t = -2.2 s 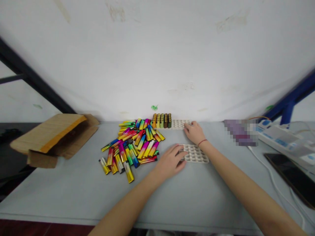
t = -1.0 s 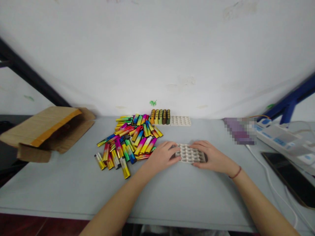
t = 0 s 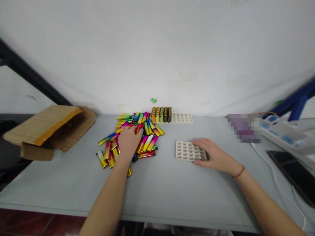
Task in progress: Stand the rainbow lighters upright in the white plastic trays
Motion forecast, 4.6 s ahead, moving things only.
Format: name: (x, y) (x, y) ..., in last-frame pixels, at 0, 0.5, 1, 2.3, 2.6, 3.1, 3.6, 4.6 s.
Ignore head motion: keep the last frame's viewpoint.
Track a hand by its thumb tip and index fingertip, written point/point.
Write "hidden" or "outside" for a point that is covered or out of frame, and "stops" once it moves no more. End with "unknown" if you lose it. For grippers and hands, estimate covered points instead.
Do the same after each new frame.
red and gold lighter: (138, 129) (136, 126) hidden (157, 142) (158, 143) (159, 142) (186, 133) (192, 136)

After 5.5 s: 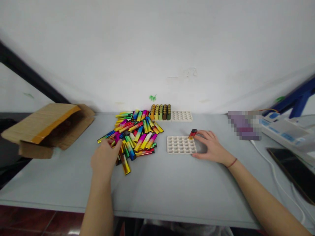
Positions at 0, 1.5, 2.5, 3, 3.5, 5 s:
left hand: (120, 140)/(113, 144) (161, 119)/(168, 134) (163, 126)/(167, 139) (164, 126)/(167, 139) (163, 124)/(169, 139) (165, 125)/(170, 133)

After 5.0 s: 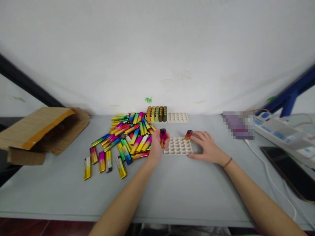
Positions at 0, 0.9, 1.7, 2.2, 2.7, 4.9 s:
magenta and gold lighter: (163, 138) (189, 138) (191, 136) (189, 134) stops
left hand: (161, 127)/(166, 135) (189, 140)/(189, 138) (188, 140)/(186, 136) (182, 140)/(183, 140) (139, 143)/(137, 142) unknown

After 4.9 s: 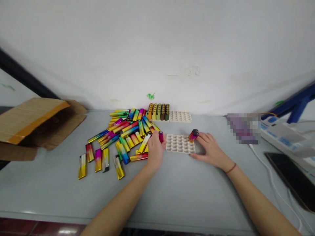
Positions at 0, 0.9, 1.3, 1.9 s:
magenta and gold lighter: hidden (158, 138) (159, 128) (184, 134)
right hand: (191, 154)/(191, 137) (190, 154)/(190, 138) (188, 148)/(190, 133) (188, 147)/(188, 131)

